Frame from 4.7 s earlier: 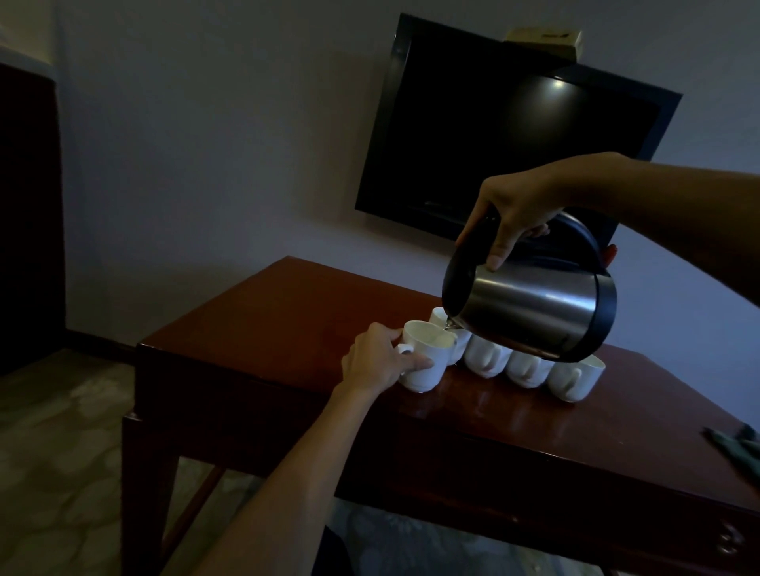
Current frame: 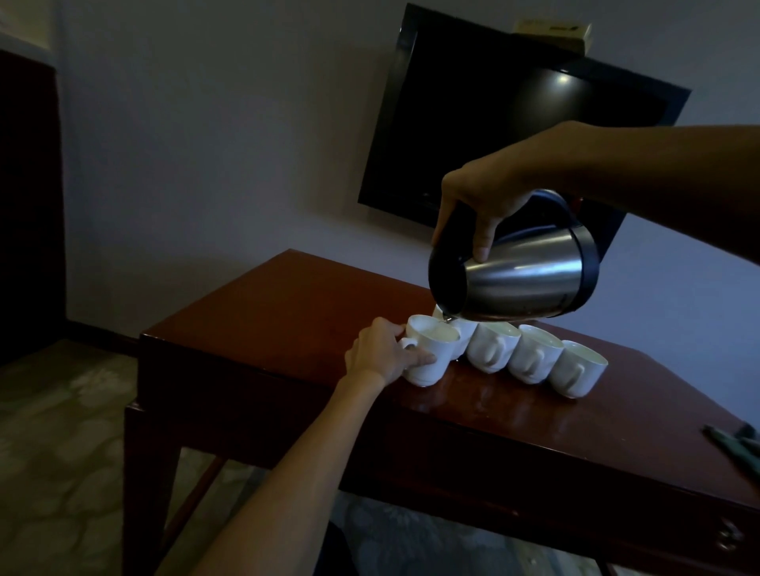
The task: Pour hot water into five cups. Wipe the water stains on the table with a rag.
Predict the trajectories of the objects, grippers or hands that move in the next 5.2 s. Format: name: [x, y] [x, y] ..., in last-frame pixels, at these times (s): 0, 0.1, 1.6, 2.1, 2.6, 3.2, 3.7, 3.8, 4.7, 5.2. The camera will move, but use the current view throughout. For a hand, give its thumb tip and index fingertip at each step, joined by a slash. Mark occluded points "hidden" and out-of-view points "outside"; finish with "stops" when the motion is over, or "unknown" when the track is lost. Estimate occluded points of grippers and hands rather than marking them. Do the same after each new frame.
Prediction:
stainless steel kettle: hidden hidden hidden [502, 321] [513, 331] [579, 364] [631, 380] [656, 384] [675, 371] [639, 359]
white ceramic mug: [430, 350] [430, 350] [430, 349] [426, 347] [423, 337] [412, 323] stops
left hand: [436, 354]/[414, 344] [436, 354]/[414, 345] [438, 352]/[414, 338] [443, 352]/[411, 338] [447, 339]/[413, 339] [438, 331]/[390, 312] [454, 320]/[413, 288] [490, 305]/[465, 275] [662, 381]/[666, 368] [662, 353]/[646, 344]

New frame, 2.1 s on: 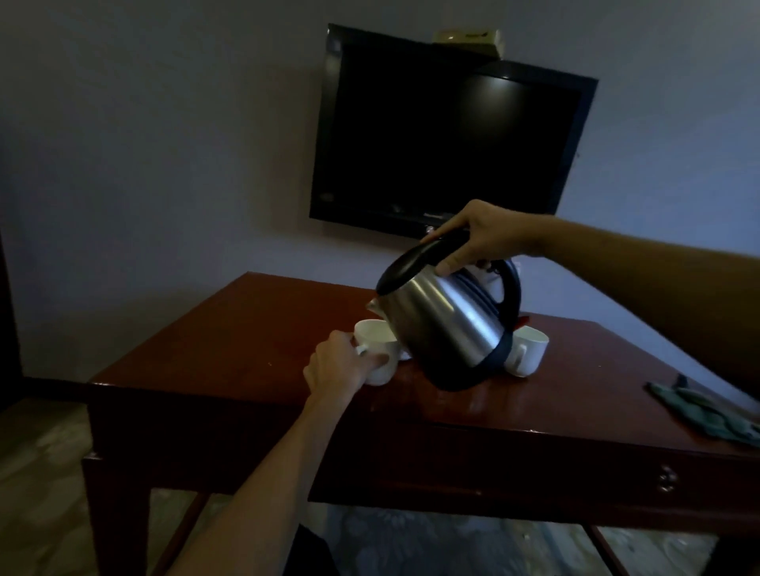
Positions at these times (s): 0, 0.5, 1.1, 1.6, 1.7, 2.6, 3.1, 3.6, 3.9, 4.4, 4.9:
stainless steel kettle: [444, 316] [456, 323] [519, 345] [570, 352] [591, 352] [614, 337] [586, 330] [593, 324] stops
white ceramic mug: [378, 350] [374, 341] [364, 329] stops
blue-green rag: [705, 411] [705, 411] [705, 411] [705, 411] [705, 411] [705, 411] [705, 411] [705, 411] [693, 402] [697, 411] [687, 402]
left hand: [389, 353]/[360, 344] [393, 341]/[362, 345] [387, 334]/[340, 322] [399, 321]/[357, 296] [428, 303]/[402, 278] [593, 349]/[596, 336] [598, 322]/[585, 316] [598, 338]/[585, 324] [633, 382]/[627, 366] [693, 391]/[700, 383] [675, 398]/[671, 388]
right hand: [444, 270]/[427, 248] [499, 284]/[505, 263] [573, 307]/[589, 287] [621, 318]/[641, 302] [637, 318]/[659, 304] [648, 309]/[663, 298] [623, 307]/[628, 296] [645, 327]/[661, 313] [683, 386]/[684, 393] [686, 397]/[685, 385] [685, 402]/[695, 392]

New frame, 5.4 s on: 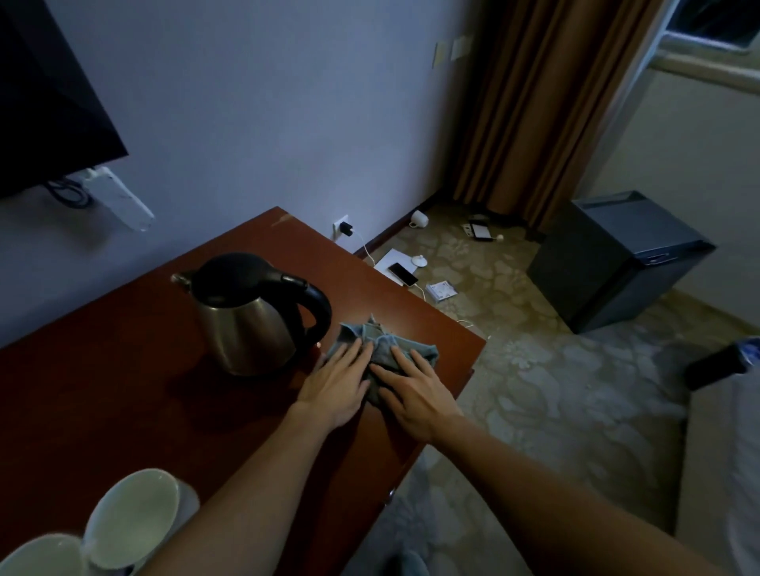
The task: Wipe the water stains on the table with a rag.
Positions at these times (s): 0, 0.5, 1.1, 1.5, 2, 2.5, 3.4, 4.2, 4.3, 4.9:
blue-green rag: [380, 359] [346, 400] [317, 416] [306, 433] [286, 506] [262, 566] outside outside outside outside
left hand: [368, 375]/[369, 337] [335, 428]/[328, 382] [309, 456]/[299, 393] [294, 480]/[282, 415] [260, 565]/[241, 495] outside outside outside outside outside
right hand: [381, 387]/[372, 361] [349, 446]/[338, 409] [312, 476]/[306, 415] [301, 496]/[295, 436] outside/[268, 517] outside outside outside outside outside

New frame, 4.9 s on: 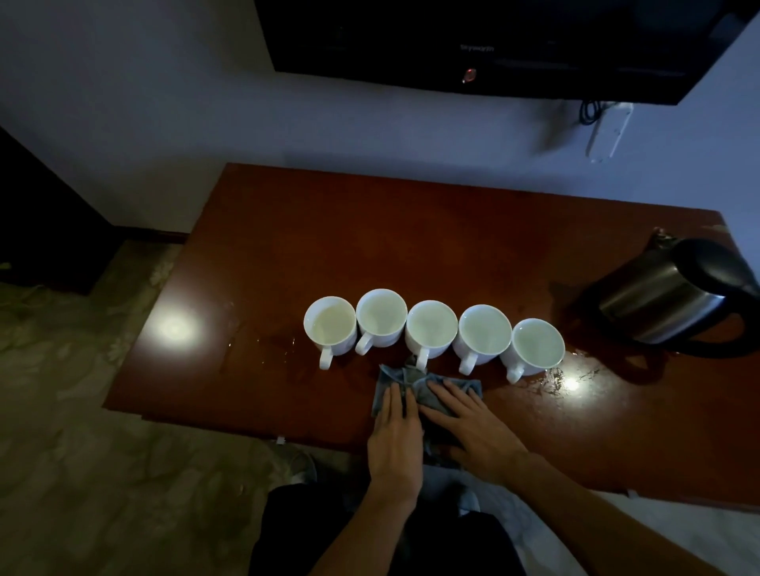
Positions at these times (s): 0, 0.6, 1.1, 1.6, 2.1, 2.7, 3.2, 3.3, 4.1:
blue-green rag: [425, 401] [345, 395] [271, 382] [254, 364] [242, 341] [232, 313] [231, 280] [233, 275] [246, 205]
left hand: [418, 419]/[407, 376] [340, 412]/[320, 373] [272, 405]/[251, 365] [246, 392]/[233, 349] [232, 369]/[222, 327] [222, 329]/[214, 293] [220, 292]/[214, 260] [221, 285]/[215, 255] [235, 218]/[231, 201]
right hand: [437, 443]/[415, 399] [352, 442]/[329, 394] [275, 425]/[256, 386] [253, 404]/[239, 365] [247, 383]/[230, 346] [242, 343]/[221, 311] [236, 311]/[223, 279] [236, 304]/[224, 272] [244, 230]/[235, 202]

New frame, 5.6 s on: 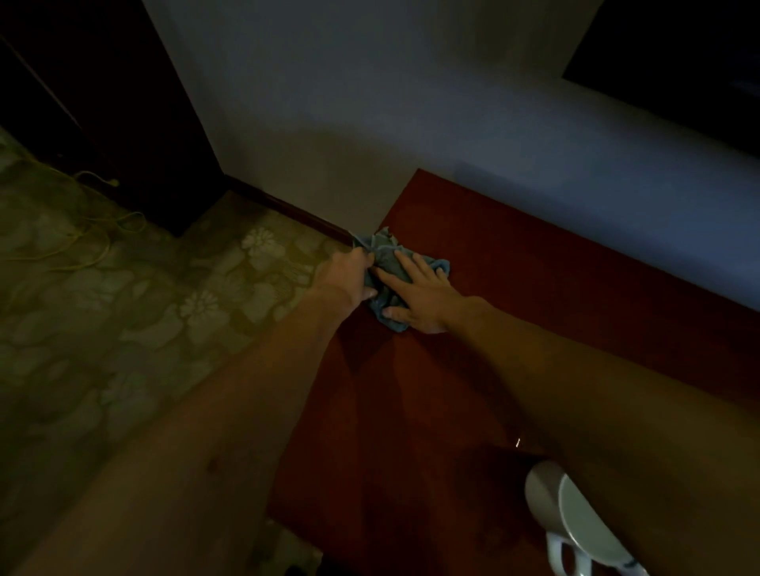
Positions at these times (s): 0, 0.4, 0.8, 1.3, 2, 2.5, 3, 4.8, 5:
blue-green rag: [395, 273] [355, 354] [310, 456] [337, 379] [437, 240] [520, 288] [545, 339] [583, 330] [604, 348]
left hand: [373, 289]/[366, 252] [334, 369]/[329, 319] [287, 485]/[279, 416] [322, 390]/[318, 332] [426, 276]/[415, 237] [483, 261]/[474, 236] [563, 265]/[547, 243] unknown
right hand: [383, 309]/[377, 266] [346, 399]/[335, 345] [308, 524]/[285, 455] [337, 421]/[322, 364] [438, 273]/[432, 230] [526, 332]/[508, 288] [561, 376]/[536, 329] [599, 374]/[575, 320] [614, 399]/[596, 340]

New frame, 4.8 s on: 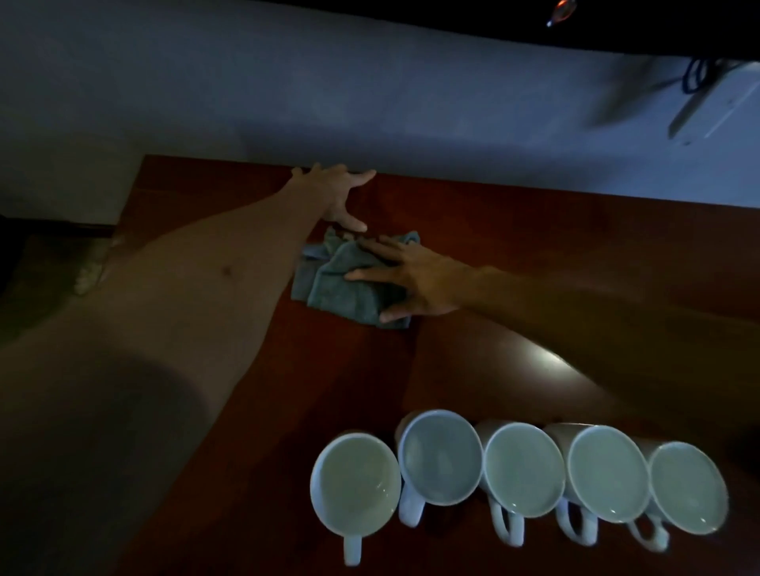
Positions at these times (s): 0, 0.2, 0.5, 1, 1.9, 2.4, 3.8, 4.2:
blue-green rag: [354, 279] [376, 290] [388, 335] [444, 289] [502, 256] [522, 315] [613, 281] [626, 337]
right hand: [380, 317]/[345, 270] [398, 336]/[367, 284] [430, 357]/[394, 312] [467, 338]/[440, 281] [505, 307]/[493, 247] [526, 359]/[507, 302] [597, 315]/[601, 266] [611, 376]/[612, 323]

